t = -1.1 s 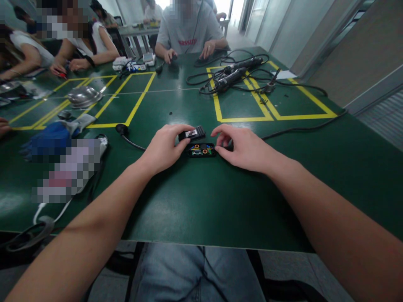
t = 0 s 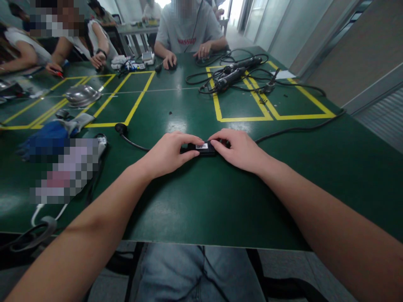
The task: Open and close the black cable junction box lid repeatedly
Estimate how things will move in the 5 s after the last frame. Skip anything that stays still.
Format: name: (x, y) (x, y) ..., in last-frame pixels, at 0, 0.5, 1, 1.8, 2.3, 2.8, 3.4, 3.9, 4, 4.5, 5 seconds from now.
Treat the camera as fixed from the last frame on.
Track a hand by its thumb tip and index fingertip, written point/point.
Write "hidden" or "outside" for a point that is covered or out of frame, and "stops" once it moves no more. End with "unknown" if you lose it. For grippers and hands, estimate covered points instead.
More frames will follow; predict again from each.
black junction box lid with white label: (201, 146) (202, 146) (202, 145) (184, 132) (187, 132) (187, 132) (187, 132) (187, 132) (187, 132) (186, 133) (185, 136)
left hand: (198, 152)/(205, 146) (197, 152)/(205, 146) (198, 150)/(204, 136) (180, 138)/(185, 130) (190, 145)/(190, 144) (193, 148)/(189, 148) (188, 149)/(188, 151) (188, 149)/(187, 153) (188, 149)/(187, 154) (188, 139)/(192, 139) (184, 140)/(185, 133)
right hand: (210, 142)/(204, 145) (209, 142)/(204, 145) (216, 136)/(207, 133) (215, 144)/(214, 141) (212, 148)/(213, 147) (212, 147)/(214, 147) (215, 148)/(214, 150) (213, 148)/(215, 151) (213, 148)/(215, 151) (214, 147)/(215, 151) (213, 138)/(211, 145)

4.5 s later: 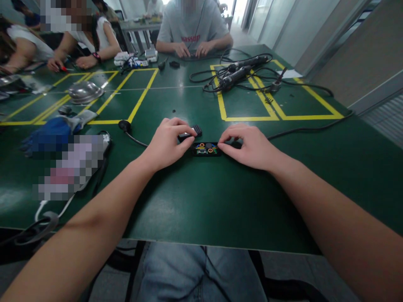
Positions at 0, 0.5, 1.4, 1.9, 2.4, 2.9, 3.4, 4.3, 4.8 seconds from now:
black junction box lid with white label: (190, 132) (189, 135) (207, 147) (206, 146) (195, 132) (194, 133) stops
left hand: (192, 138)/(195, 138) (188, 139)/(189, 132) (202, 152)/(210, 146) (202, 151)/(208, 146) (193, 136)/(197, 133) (194, 149)/(195, 148) (196, 149)/(196, 149) (193, 147)/(192, 152) (190, 138)/(194, 132)
right hand: (218, 146)/(218, 150) (217, 138)/(215, 144) (213, 142)/(212, 145) (213, 141)/(212, 144) (221, 138)/(217, 142) (215, 149)/(220, 147) (215, 148)/(217, 148) (216, 148)/(218, 151) (218, 148)/(219, 151)

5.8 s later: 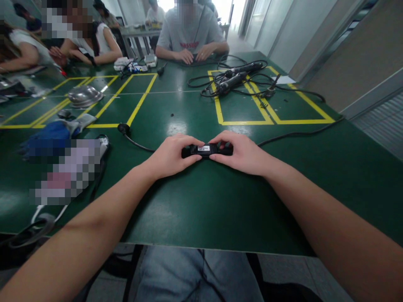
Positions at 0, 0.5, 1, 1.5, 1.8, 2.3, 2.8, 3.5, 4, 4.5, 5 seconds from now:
black junction box lid with white label: (204, 148) (204, 148) (204, 149) (204, 149) (204, 149) (204, 148) (204, 147) (205, 146) (205, 145) (197, 137) (191, 136)
left hand: (199, 157)/(203, 148) (199, 158)/(203, 148) (200, 158)/(203, 147) (200, 159)/(203, 143) (199, 158)/(203, 145) (200, 157)/(203, 145) (201, 155)/(203, 144) (200, 153)/(204, 144) (201, 150)/(203, 144) (192, 141)/(194, 136) (191, 151)/(189, 152)
right hand: (209, 157)/(207, 148) (209, 157)/(207, 147) (208, 158)/(206, 148) (206, 160)/(205, 148) (206, 160)/(205, 148) (205, 159)/(205, 149) (204, 157)/(204, 148) (204, 155)/(204, 147) (204, 156)/(204, 148) (206, 156)/(206, 138) (214, 155)/(217, 153)

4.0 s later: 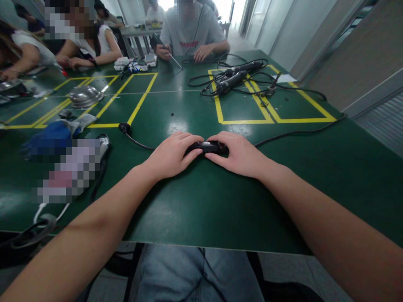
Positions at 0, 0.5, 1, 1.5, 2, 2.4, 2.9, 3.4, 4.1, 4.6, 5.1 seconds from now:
black junction box lid with white label: (205, 144) (197, 137) (191, 135) (191, 135) (191, 135) (191, 135) (190, 137) (197, 132) (204, 146) (208, 147) (203, 145)
left hand: (201, 149)/(203, 143) (193, 140)/(194, 136) (191, 151)/(189, 151) (193, 152)/(189, 153) (189, 151)/(189, 153) (190, 151)/(188, 155) (188, 141)/(188, 138) (192, 137)/(197, 125) (206, 149)/(209, 139) (218, 154)/(215, 144) (269, 236)/(253, 203)
right hand: (205, 156)/(204, 147) (206, 155)/(207, 137) (214, 154)/(217, 152) (217, 152)/(217, 150) (219, 152)/(221, 156) (219, 152)/(221, 155) (218, 150)/(219, 150) (223, 140)/(214, 136) (216, 132)/(212, 132) (217, 129)/(214, 126) (216, 129)/(214, 129)

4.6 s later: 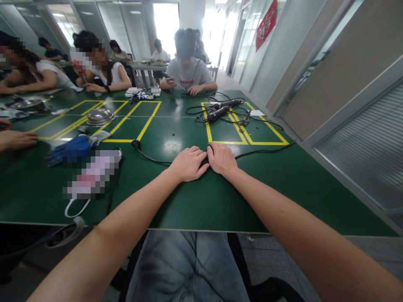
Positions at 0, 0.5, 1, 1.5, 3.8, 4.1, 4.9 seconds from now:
left hand: (209, 166)/(207, 159) (237, 212)/(228, 193) (260, 219)/(308, 223) (252, 209)/(292, 212) (245, 203)/(294, 206) (246, 206)/(287, 211) (247, 208)/(283, 215)

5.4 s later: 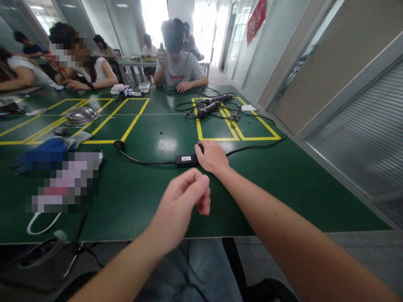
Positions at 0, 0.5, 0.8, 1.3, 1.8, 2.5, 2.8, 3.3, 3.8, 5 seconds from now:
black junction box lid with white label: (186, 159) (186, 162) (188, 161) (187, 163) (187, 162) (171, 149) stops
left hand: (215, 173)/(204, 195) (187, 167)/(185, 160) (187, 166)/(185, 161) (187, 168)/(186, 160) (187, 169)/(186, 161) (172, 154)/(170, 148) (174, 156)/(173, 153) (178, 165)/(177, 165) (175, 162)/(179, 159) (174, 156)/(176, 150)
right hand: (195, 145)/(195, 147) (193, 163)/(190, 155) (193, 170)/(189, 157) (196, 168)/(191, 158) (195, 167)/(191, 159) (200, 163)/(196, 162) (199, 163)/(196, 164) (198, 164)/(195, 165) (200, 162)/(197, 164) (206, 162)/(199, 158)

